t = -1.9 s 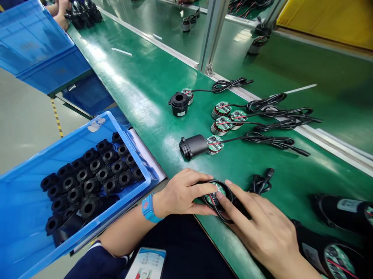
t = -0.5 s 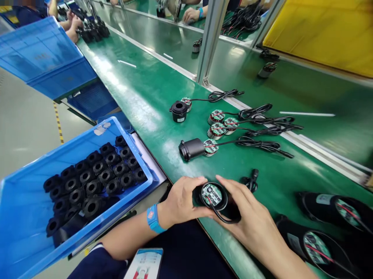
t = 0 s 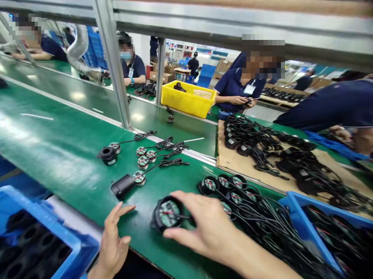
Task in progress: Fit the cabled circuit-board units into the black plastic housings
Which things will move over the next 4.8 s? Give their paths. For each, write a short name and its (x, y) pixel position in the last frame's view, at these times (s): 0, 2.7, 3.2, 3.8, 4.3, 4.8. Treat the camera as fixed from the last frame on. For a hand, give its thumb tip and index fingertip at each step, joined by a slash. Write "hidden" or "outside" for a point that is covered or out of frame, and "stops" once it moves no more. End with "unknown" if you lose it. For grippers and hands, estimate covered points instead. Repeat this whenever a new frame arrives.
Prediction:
black plastic housing: (123, 186) (139, 258) outside (134, 240) (128, 239) (117, 233)
cabled circuit-board unit: (170, 119) hidden (161, 252) (148, 224) (143, 224) (130, 219)

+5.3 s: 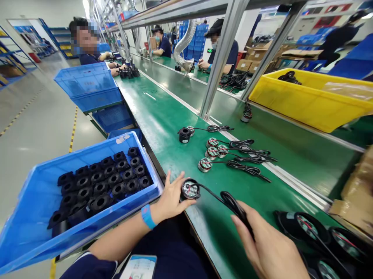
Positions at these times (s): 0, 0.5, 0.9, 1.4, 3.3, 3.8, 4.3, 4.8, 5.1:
black plastic housing: (189, 191) (195, 194) (210, 213) (246, 250) hidden hidden hidden hidden hidden
cabled circuit-board unit: (190, 188) (196, 192) (210, 212) (245, 254) hidden hidden hidden hidden hidden
cabled circuit-board unit: (246, 116) (246, 116) (246, 116) (246, 116) (311, 152) (241, 242) (234, 266) (232, 257) (229, 253)
left hand: (199, 207)/(191, 181) (202, 210)/(196, 184) (217, 236)/(210, 195) (235, 253)/(247, 218) unknown
right hand: (238, 224)/(235, 206) (249, 224)/(245, 207) (255, 235)/(258, 203) outside/(251, 231) (324, 133)/(300, 137) outside/(242, 218) outside/(227, 240) (213, 273)/(225, 232) (211, 267)/(223, 229)

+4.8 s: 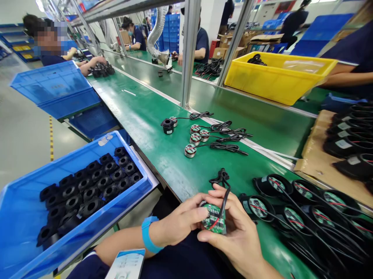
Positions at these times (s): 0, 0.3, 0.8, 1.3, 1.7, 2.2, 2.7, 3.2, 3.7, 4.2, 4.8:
black plastic housing: (168, 126) (168, 126) (168, 126) (166, 126) (215, 186) (221, 198) (199, 193) (206, 190) (199, 186) (204, 187) (195, 186)
cabled circuit-board unit: (213, 219) (209, 217) (216, 217) (303, 230) (298, 225) (252, 214) (202, 189) (209, 188) (197, 183) (205, 186) (195, 183)
left hand: (205, 206)/(220, 202) (212, 211)/(220, 209) (196, 187)/(204, 173) (176, 124)/(169, 121) (202, 179)/(211, 182) (216, 199)/(223, 196) (169, 174)/(175, 170) (157, 169)/(162, 168) (157, 169)/(162, 168) (156, 169)/(162, 168) (161, 173)/(166, 170)
right hand: (199, 237)/(207, 201) (198, 233)/(205, 200) (207, 229)/(215, 203) (284, 245)/(275, 205) (265, 237)/(284, 203) (233, 218)/(246, 195) (196, 200)/(205, 177) (198, 193)/(211, 172) (195, 193)/(202, 174) (196, 194)/(206, 174) (192, 195)/(199, 175)

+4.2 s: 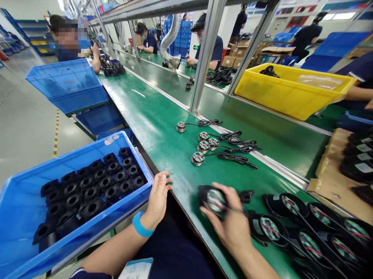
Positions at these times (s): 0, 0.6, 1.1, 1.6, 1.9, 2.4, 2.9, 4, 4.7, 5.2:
black plastic housing: (211, 200) (201, 197) (204, 194) (203, 186) (203, 186) (201, 187) (206, 187) (206, 187) (205, 188) (216, 201)
cabled circuit-board unit: (216, 201) (204, 196) (204, 199) (204, 196) (204, 197) (206, 197) (207, 198) (207, 198) (203, 195) (210, 204)
left hand: (163, 176)/(168, 175) (168, 181)/(172, 177) (205, 216)/(206, 198) (205, 212)/(206, 196) (206, 212)/(206, 195) (209, 215)/(207, 195) (210, 214)/(207, 199) (208, 212)/(207, 198) (203, 214)/(197, 175) (183, 185)/(180, 155)
right hand: (203, 207)/(215, 187) (198, 207)/(207, 186) (203, 209)/(212, 186) (213, 203)/(211, 194) (211, 196)/(214, 199) (212, 194)/(216, 197) (218, 198)/(218, 197) (211, 209)/(207, 202) (209, 221)/(214, 184) (205, 215)/(217, 191)

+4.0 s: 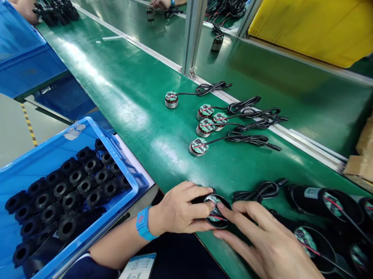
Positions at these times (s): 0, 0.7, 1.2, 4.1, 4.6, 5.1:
black plastic housing: (216, 212) (210, 219) (224, 247) hidden hidden hidden
cabled circuit-board unit: (214, 209) (210, 217) (226, 246) hidden hidden hidden
black plastic housing: hidden hidden hidden (80, 220) (54, 215) (186, 183)
left hand: (218, 233)/(214, 208) (212, 248)/(200, 183) (175, 225)/(168, 157) (77, 238)/(76, 210) (42, 225)/(42, 204) (134, 197)/(193, 175)
right hand: (221, 231)/(214, 213) (219, 247)/(228, 199) (217, 261)/(238, 228) unknown

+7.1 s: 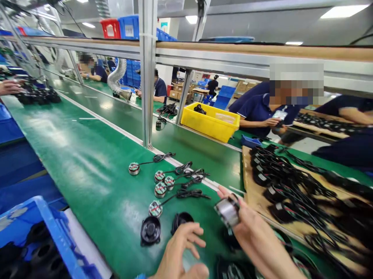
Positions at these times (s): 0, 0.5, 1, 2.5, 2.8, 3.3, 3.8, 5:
black plastic housing: (182, 223) (182, 223) (182, 223) outside outside outside outside (177, 271)
cabled circuit-board unit: (227, 212) outside outside outside outside outside outside (180, 263)
left hand: (201, 269)/(198, 229) outside outside/(183, 239) outside/(173, 255) outside/(181, 273) outside/(183, 278) outside/(150, 247) outside/(144, 244)
right hand: (234, 203)/(219, 194) outside outside outside/(219, 276) outside outside/(183, 273) outside outside/(183, 258)

